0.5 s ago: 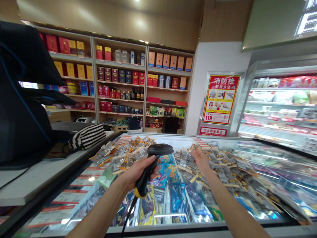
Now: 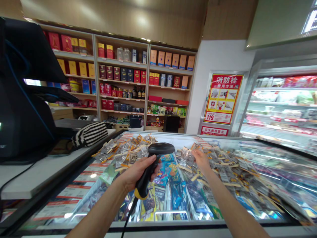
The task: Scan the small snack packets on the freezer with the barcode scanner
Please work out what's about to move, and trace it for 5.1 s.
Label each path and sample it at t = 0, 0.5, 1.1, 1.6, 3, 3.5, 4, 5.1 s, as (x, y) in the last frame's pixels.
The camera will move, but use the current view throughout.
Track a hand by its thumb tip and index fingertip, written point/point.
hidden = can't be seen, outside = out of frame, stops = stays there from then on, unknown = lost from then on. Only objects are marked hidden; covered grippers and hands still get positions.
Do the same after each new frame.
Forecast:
black and yellow barcode scanner: (153, 162) (150, 166) (133, 167) (128, 171) (147, 158) (143, 155) (132, 153) (144, 158)
small clear snack packet with orange edges: hidden hidden (158, 191) (154, 169) (179, 151) (182, 147) (193, 148) hidden
left hand: (155, 157)/(159, 164) (152, 160)/(158, 168) (134, 161)/(141, 168) (129, 165)/(137, 170) (148, 154)/(153, 159) (145, 151)/(150, 156) (136, 148)/(139, 152) (146, 155)/(148, 159)
right hand: (193, 151)/(190, 152) (190, 154)/(188, 155) (159, 198)/(164, 187) (162, 166)/(161, 161) (181, 155)/(180, 150) (185, 151)/(184, 146) (195, 148)/(196, 145) (183, 146)/(182, 147)

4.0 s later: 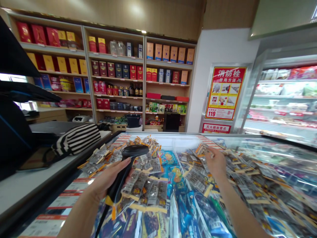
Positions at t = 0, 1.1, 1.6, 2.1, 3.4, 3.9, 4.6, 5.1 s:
black and yellow barcode scanner: (126, 167) (142, 174) (140, 172) (128, 170) (136, 171) (137, 171) (130, 168) (123, 165)
small clear snack packet with orange edges: hidden (186, 157) (190, 156) (227, 150) hidden hidden hidden hidden
small clear snack packet with orange edges: (161, 193) (161, 193) (161, 193) (161, 193) (175, 158) (176, 156) (195, 154) hidden
left hand: (131, 160)/(136, 164) (145, 170)/(149, 175) (144, 168)/(146, 174) (135, 161)/(138, 168) (141, 165)/(141, 173) (143, 165)/(143, 174) (134, 161)/(136, 171) (128, 159)/(131, 169)
right hand: (205, 153)/(206, 148) (191, 150)/(189, 151) (198, 149)/(196, 149) (227, 149)/(231, 147) (177, 161)/(176, 159) (179, 160)/(178, 156) (204, 152)/(206, 147) (140, 187)/(146, 173)

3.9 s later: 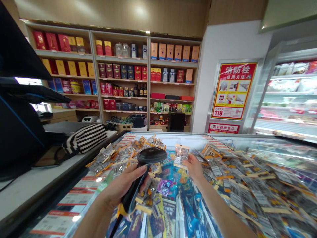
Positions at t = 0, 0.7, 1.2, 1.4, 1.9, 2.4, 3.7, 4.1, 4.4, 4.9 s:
black and yellow barcode scanner: (142, 172) (134, 168) (128, 165) (128, 166) (132, 167) (136, 169) (142, 173) (136, 171) (129, 168) (124, 171)
small clear snack packet with orange edges: (181, 157) (202, 155) hidden hidden hidden hidden hidden hidden hidden hidden
small clear snack packet with orange edges: hidden (143, 185) (138, 183) (137, 184) (165, 164) (192, 156) hidden hidden hidden hidden
small clear snack packet with orange edges: hidden hidden hidden hidden hidden hidden (182, 156) (198, 153) (209, 152) hidden
left hand: (147, 166)/(148, 175) (139, 161)/(141, 171) (133, 159)/(136, 169) (133, 160)/(136, 167) (136, 161)/(140, 169) (140, 162)/(142, 174) (148, 166)/(150, 173) (142, 162)/(144, 169) (134, 161)/(136, 169) (128, 163)/(133, 169)
right hand: (184, 160)/(183, 157) (211, 153)/(213, 148) (145, 188)/(151, 173) (143, 195)/(146, 175) (168, 163)/(169, 156) (194, 155)/(194, 153) (184, 155)/(182, 154) unknown

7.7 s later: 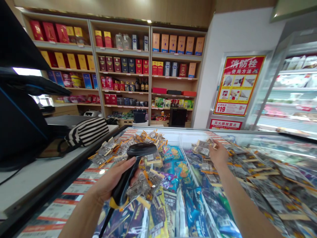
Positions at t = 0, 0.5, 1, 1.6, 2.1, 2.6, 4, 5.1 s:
black and yellow barcode scanner: (132, 167) (130, 166) (128, 165) (132, 163) (147, 159) (147, 159) (136, 163) (127, 180)
small clear snack packet with orange edges: (203, 148) (221, 147) hidden hidden hidden hidden hidden hidden
small clear snack packet with orange edges: hidden hidden (153, 155) (171, 151) (182, 149) (185, 148) (208, 147) hidden
left hand: (136, 160)/(139, 168) (135, 159)/(140, 164) (132, 157)/(135, 165) (136, 158)/(140, 163) (152, 152)/(152, 158) (151, 156)/(152, 161) (140, 156)/(143, 162) (135, 169)/(138, 179)
right hand: (210, 146)/(213, 141) (220, 150)/(222, 149) (162, 153)/(163, 154) (176, 154)/(175, 154) (186, 152)/(185, 151) (189, 152)/(187, 151) (216, 146)/(218, 144) (186, 154)/(186, 153)

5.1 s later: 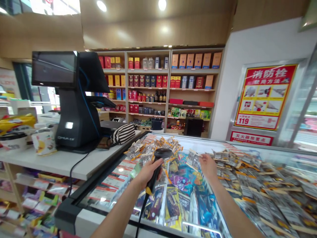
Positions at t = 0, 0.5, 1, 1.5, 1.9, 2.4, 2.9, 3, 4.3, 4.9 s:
black and yellow barcode scanner: (158, 165) (165, 168) (165, 167) (167, 169) (160, 162) (153, 165) (146, 164) (146, 164) (163, 168) (163, 158)
small clear snack packet with orange edges: (193, 160) (200, 161) (202, 161) (204, 162) (218, 160) (219, 156) hidden hidden hidden hidden
small clear snack packet with orange edges: hidden hidden hidden hidden hidden (163, 176) (160, 177) (165, 176) (202, 160) (219, 153)
left hand: (163, 159)/(164, 166) (168, 164)/(170, 171) (168, 163)/(170, 169) (170, 163)/(174, 169) (164, 157)/(166, 163) (156, 159)/(157, 166) (149, 159)/(151, 166) (150, 160)/(152, 167) (166, 163)/(167, 171) (165, 152)/(167, 158)
right hand: (200, 158)/(200, 157) (207, 156)/(206, 156) (209, 157)/(208, 156) (211, 157)/(210, 156) (225, 153)/(225, 152) (225, 156)/(226, 154) (161, 180)/(169, 173) (172, 176)/(177, 169) (201, 162)/(202, 159) (219, 156)/(226, 151)

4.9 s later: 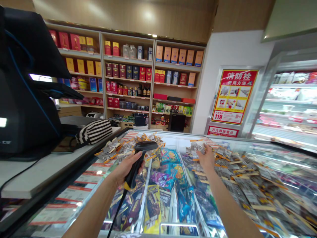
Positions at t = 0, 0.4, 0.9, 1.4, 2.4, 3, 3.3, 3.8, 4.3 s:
black and yellow barcode scanner: (139, 159) (135, 155) (131, 155) (133, 156) (141, 161) (135, 158) (131, 155) (130, 155) (136, 158)
small clear snack packet with orange edges: (197, 148) (205, 148) hidden hidden hidden hidden hidden hidden hidden
small clear snack packet with orange edges: hidden hidden (146, 155) (161, 158) (179, 152) (196, 145) (201, 146) hidden hidden
small clear snack packet with orange edges: hidden hidden hidden hidden hidden hidden hidden (156, 151) (169, 148)
left hand: (142, 153)/(144, 159) (137, 148)/(142, 152) (133, 148)/(139, 151) (137, 150)/(141, 155) (144, 158)/(148, 161) (140, 152)/(143, 156) (135, 149)/(138, 157) (134, 149)/(136, 156) (140, 153)/(142, 159)
right hand: (197, 150)/(203, 145) (203, 149)/(207, 144) (151, 151)/(156, 154) (166, 160)/(167, 158) (180, 157)/(180, 154) (197, 146)/(198, 141) (204, 147)/(205, 142) (160, 148)/(161, 147) (173, 151)/(174, 152)

